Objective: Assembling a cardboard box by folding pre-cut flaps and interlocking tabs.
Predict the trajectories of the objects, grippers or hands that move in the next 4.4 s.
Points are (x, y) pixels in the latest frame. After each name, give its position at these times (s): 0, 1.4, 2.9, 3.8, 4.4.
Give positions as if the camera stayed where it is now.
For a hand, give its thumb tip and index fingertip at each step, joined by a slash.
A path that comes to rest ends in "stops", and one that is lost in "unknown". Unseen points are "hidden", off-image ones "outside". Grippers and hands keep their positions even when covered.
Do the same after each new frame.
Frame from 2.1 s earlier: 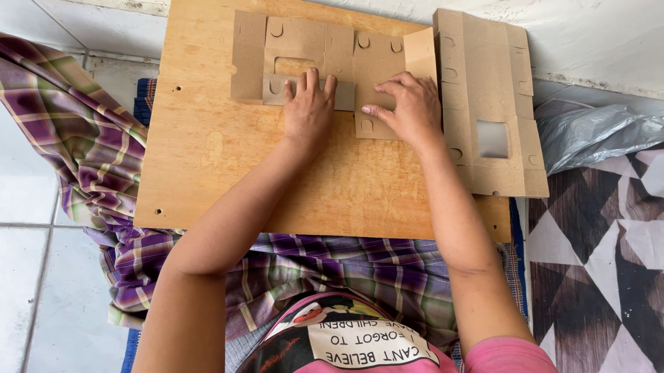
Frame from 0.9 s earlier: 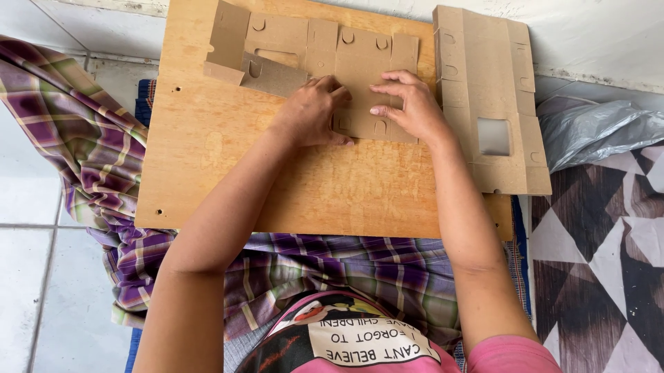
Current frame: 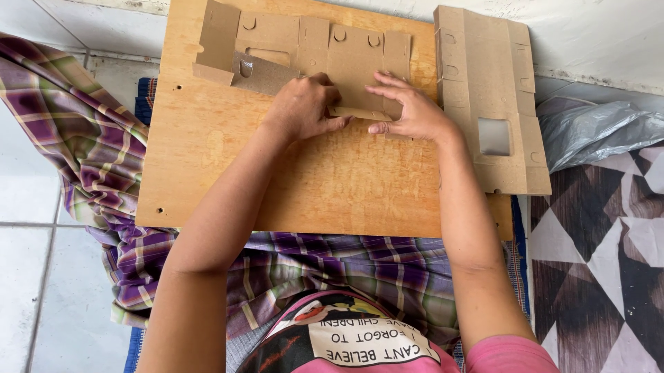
left hand: (348, 121)/(336, 102) (329, 94)/(341, 74) (339, 99)/(333, 90) (334, 97)/(332, 91) (338, 99)/(348, 91)
right hand: (364, 138)/(367, 92) (380, 95)/(378, 77) (353, 102)/(379, 88) (381, 104)/(380, 86) (374, 109)/(375, 95)

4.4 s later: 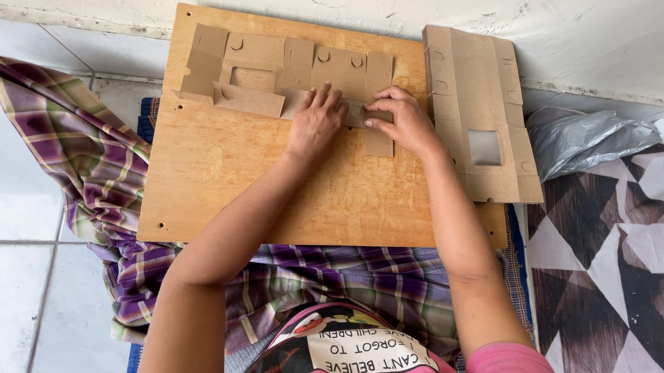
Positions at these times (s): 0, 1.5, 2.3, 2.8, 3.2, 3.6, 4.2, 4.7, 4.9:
brown die-cut cardboard box blank: (296, 85) (281, 90) (281, 92) (280, 91) (282, 90) (280, 100) (280, 113) (278, 120) (279, 120)
left hand: (332, 115)/(341, 106) (366, 130)/(350, 127) (347, 127)/(350, 124) (347, 127)/(352, 125) (350, 126)/(354, 122) (351, 133)/(356, 125) (358, 148)/(354, 143) (355, 160)/(349, 153) (354, 160)/(351, 149)
right hand: (367, 123)/(367, 111) (364, 148)/(362, 115) (371, 125)/(365, 94) (376, 123)/(370, 119) (357, 129)/(366, 115) (367, 137)/(367, 120) (368, 145)/(370, 127) (363, 172)/(372, 77) (363, 171)/(370, 77)

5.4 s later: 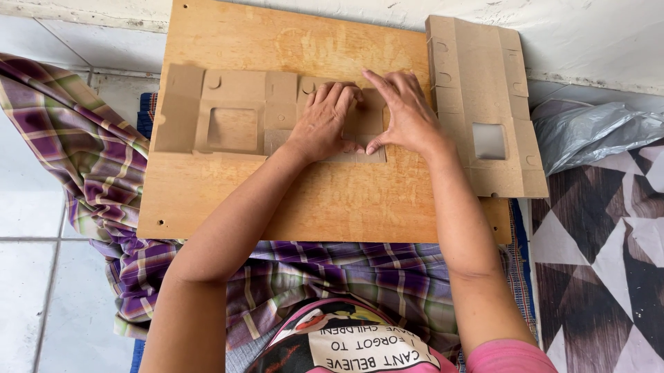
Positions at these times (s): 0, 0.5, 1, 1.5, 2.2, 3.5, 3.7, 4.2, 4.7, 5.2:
brown die-cut cardboard box blank: (278, 115) (276, 116) (276, 116) (276, 116) (281, 117) (292, 128) (289, 127) (298, 126) (306, 134) (307, 134)
left hand: (363, 155)/(356, 101) (357, 151)/(354, 102) (356, 149)/(354, 111) (355, 150)/(351, 112) (361, 150)/(333, 104) (380, 160)/(380, 99) (383, 141)/(360, 85) (314, 71)/(318, 55) (323, 122)/(332, 70) (306, 96)/(326, 89)
right hand: (369, 154)/(366, 69) (363, 156)/(362, 90) (366, 156)/(365, 109) (367, 155)/(367, 113) (362, 114)/(377, 118) (363, 116)/(368, 108) (358, 123)/(361, 92) (381, 132)/(371, 91) (377, 133)/(378, 97) (369, 110)/(371, 96)

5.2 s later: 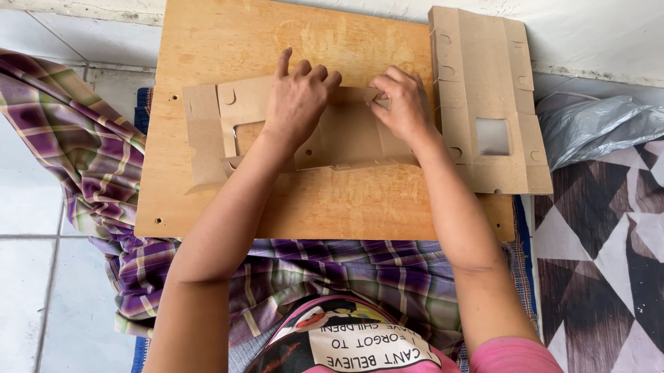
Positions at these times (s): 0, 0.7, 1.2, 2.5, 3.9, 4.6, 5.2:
brown die-cut cardboard box blank: (306, 130) (319, 115) (319, 113) (321, 116) (323, 112) (332, 112) (334, 113)
left hand: (305, 91)/(325, 84) (324, 111)/(342, 93) (335, 115)/(343, 103) (348, 126)/(328, 104) (324, 82)/(321, 33) (346, 109)/(334, 101) (315, 100)/(324, 104)
right hand: (369, 105)/(371, 91) (389, 93)/(384, 91) (382, 116)/(378, 104) (377, 108)/(378, 96) (366, 104)/(383, 94) (377, 96)/(386, 87) (355, 103)/(347, 95)

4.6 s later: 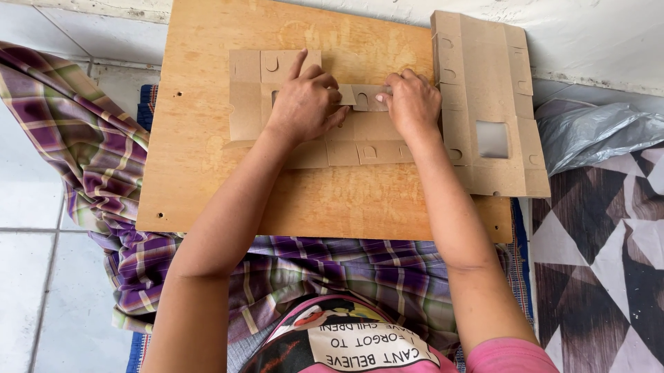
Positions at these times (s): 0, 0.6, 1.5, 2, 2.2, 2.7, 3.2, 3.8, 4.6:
left hand: (348, 109)/(336, 102) (317, 100)/(327, 104) (326, 103)/(318, 86) (334, 111)/(321, 94) (332, 108)/(320, 96) (315, 101)/(315, 92) (303, 102)/(305, 79) (311, 98)/(303, 45) (276, 100)/(275, 65)
right hand: (379, 98)/(388, 89) (357, 104)/(349, 95) (351, 100)/(340, 97) (362, 101)/(353, 92) (362, 102)/(356, 93) (344, 94)/(355, 93) (338, 101)/(352, 85) (339, 108)/(331, 60) (338, 109)/(323, 75)

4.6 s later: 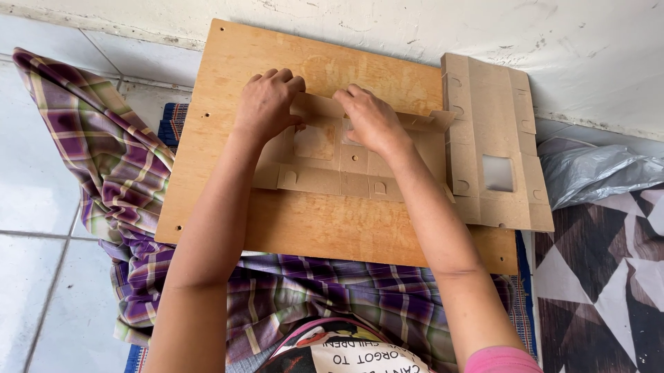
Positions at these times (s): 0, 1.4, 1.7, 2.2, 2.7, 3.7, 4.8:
left hand: (295, 124)/(298, 93) (289, 124)/(294, 114) (294, 120)/(296, 120) (298, 125)/(296, 123) (301, 133)/(279, 80) (283, 122)/(284, 121) (263, 122)/(259, 122)
right hand: (354, 136)/(342, 105) (317, 125)/(313, 121) (312, 130)/(314, 125) (325, 131)/(330, 132) (332, 126)/(335, 126) (339, 128)/(334, 134) (317, 127)/(272, 108)

